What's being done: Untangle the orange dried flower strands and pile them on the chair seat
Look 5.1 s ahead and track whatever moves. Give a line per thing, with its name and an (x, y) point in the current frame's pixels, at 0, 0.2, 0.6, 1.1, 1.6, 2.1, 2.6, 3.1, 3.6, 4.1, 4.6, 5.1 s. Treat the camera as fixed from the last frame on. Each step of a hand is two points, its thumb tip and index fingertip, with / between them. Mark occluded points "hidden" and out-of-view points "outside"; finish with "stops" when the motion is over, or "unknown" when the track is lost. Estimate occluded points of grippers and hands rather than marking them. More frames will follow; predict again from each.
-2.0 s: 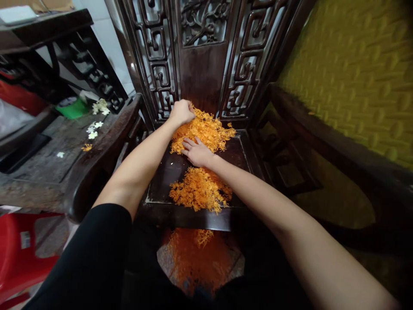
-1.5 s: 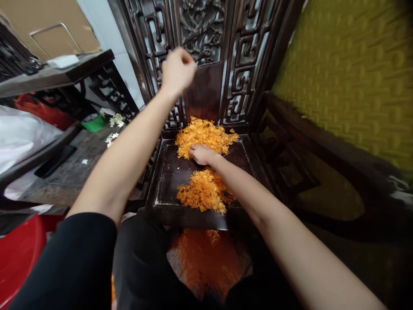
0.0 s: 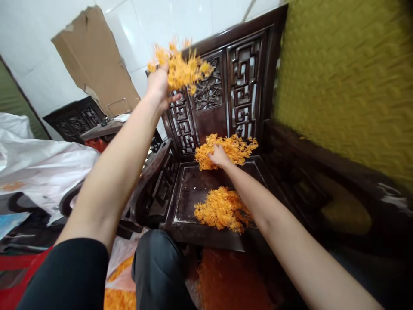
orange dried flower strand bunch: hidden (182, 118) (178, 167) (190, 213) (181, 215) (186, 205) (183, 203) (186, 199) (213, 211) (191, 211) (196, 213) (206, 192)
right hand: (207, 158)/(210, 152) (217, 157)/(220, 150) (239, 161)/(238, 159) (202, 204)/(198, 167) (226, 198)/(224, 193) (242, 174)/(249, 169) (228, 181)/(229, 176) (220, 183)/(220, 184) (234, 164)/(235, 180) (257, 147)/(254, 161) (234, 172)/(235, 172) (216, 194)/(220, 192)

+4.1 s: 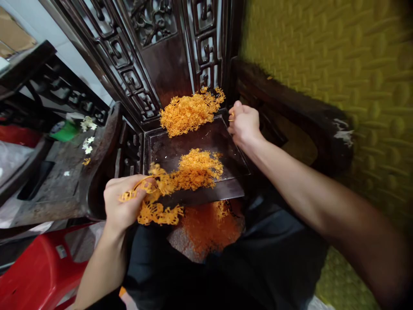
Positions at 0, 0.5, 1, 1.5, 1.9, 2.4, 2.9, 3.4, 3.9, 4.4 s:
orange dried flower strand bunch: (155, 196) (163, 193) (171, 168) (165, 180) (166, 179) (160, 198) (163, 194) (174, 184) (181, 194) (185, 192)
left hand: (150, 181)/(157, 180) (166, 179)/(172, 180) (185, 166)/(171, 165) (176, 175)/(159, 174) (176, 172)/(157, 175) (173, 186)/(162, 191) (175, 178)/(172, 186) (179, 173)/(164, 177) (186, 181)/(171, 182) (193, 182)/(173, 182)
right hand: (222, 97)/(219, 116) (200, 136)/(201, 135) (181, 167)/(186, 162) (198, 152)/(195, 152) (177, 175)/(175, 168) (205, 196)/(201, 197) (183, 189)/(178, 179) (187, 171)/(189, 169) (192, 156)/(193, 152) (188, 161)/(196, 159)

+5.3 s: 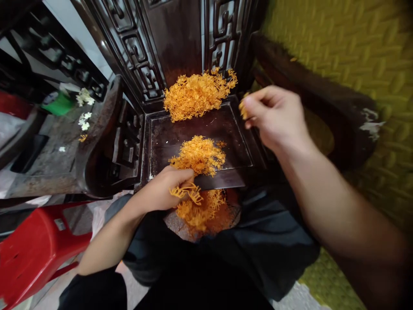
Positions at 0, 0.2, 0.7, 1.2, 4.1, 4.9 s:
orange dried flower strand bunch: (190, 200) (194, 202) (176, 182) (185, 180) (178, 173) (184, 162)
left hand: (186, 190)/(183, 193) (191, 201)/(193, 200) (183, 178)/(180, 167) (189, 180)/(186, 157) (181, 154)/(179, 165) (181, 173)/(185, 150)
right hand: (234, 102)/(240, 108) (202, 149)/(201, 147) (184, 177)/(175, 151) (201, 137)/(203, 140) (212, 118)/(218, 121) (194, 136)/(198, 133)

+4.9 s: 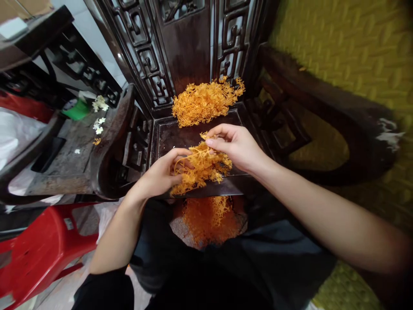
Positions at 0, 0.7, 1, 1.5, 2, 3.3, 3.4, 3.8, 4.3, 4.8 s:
orange dried flower strand bunch: (192, 168) (181, 169) (181, 174) (188, 175) (180, 164) (176, 151) (171, 143) (194, 139) (175, 155) (171, 149)
left hand: (188, 178)/(193, 156) (180, 152)/(177, 161) (183, 157)/(185, 159) (177, 151)/(184, 146) (189, 162)/(166, 120) (177, 160)/(157, 117) (180, 154)/(152, 114) (189, 152)/(176, 126) (183, 152)/(176, 172) (170, 154)/(169, 169)
right hand: (203, 142)/(206, 140) (203, 146)/(202, 141) (193, 154)/(190, 153) (196, 165)/(192, 135) (199, 157)/(198, 158) (220, 137)/(218, 123) (213, 142)/(212, 125) (190, 158)/(187, 157) (191, 152)/(190, 150) (218, 133)/(212, 133)

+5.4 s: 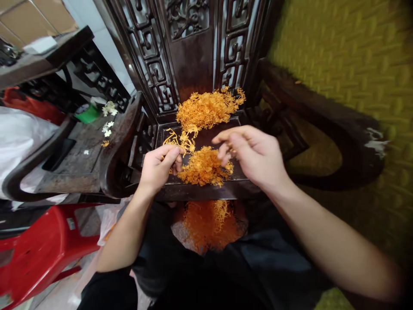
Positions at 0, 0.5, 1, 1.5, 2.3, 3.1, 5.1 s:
orange dried flower strand bunch: (181, 145) (193, 154) (193, 151) (154, 141) (192, 149) (183, 158) (185, 182)
left hand: (179, 147)/(180, 159) (190, 158)/(190, 169) (196, 159)/(192, 173) (150, 140)/(149, 152) (153, 156)/(164, 120) (188, 155)/(190, 154) (199, 169)/(194, 172)
right hand: (232, 129)/(225, 135) (263, 97)/(259, 121) (203, 154)/(215, 167) (205, 217)/(200, 214) (198, 162)/(201, 170) (211, 161)/(219, 175) (249, 101)/(245, 115)

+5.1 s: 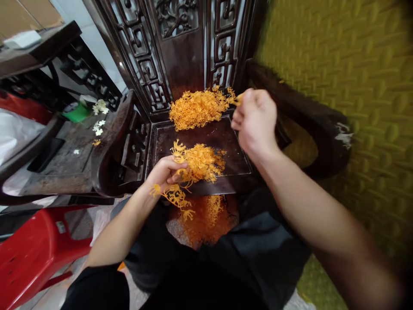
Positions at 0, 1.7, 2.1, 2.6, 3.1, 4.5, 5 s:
orange dried flower strand bunch: (177, 179) (175, 187) (176, 189) (175, 180) (181, 161) (175, 155) (183, 168)
left hand: (190, 167)/(186, 169) (194, 177)/(185, 175) (195, 177)/(187, 175) (190, 164)/(184, 165) (184, 146)/(174, 151) (176, 155)/(172, 148) (190, 168)/(190, 171)

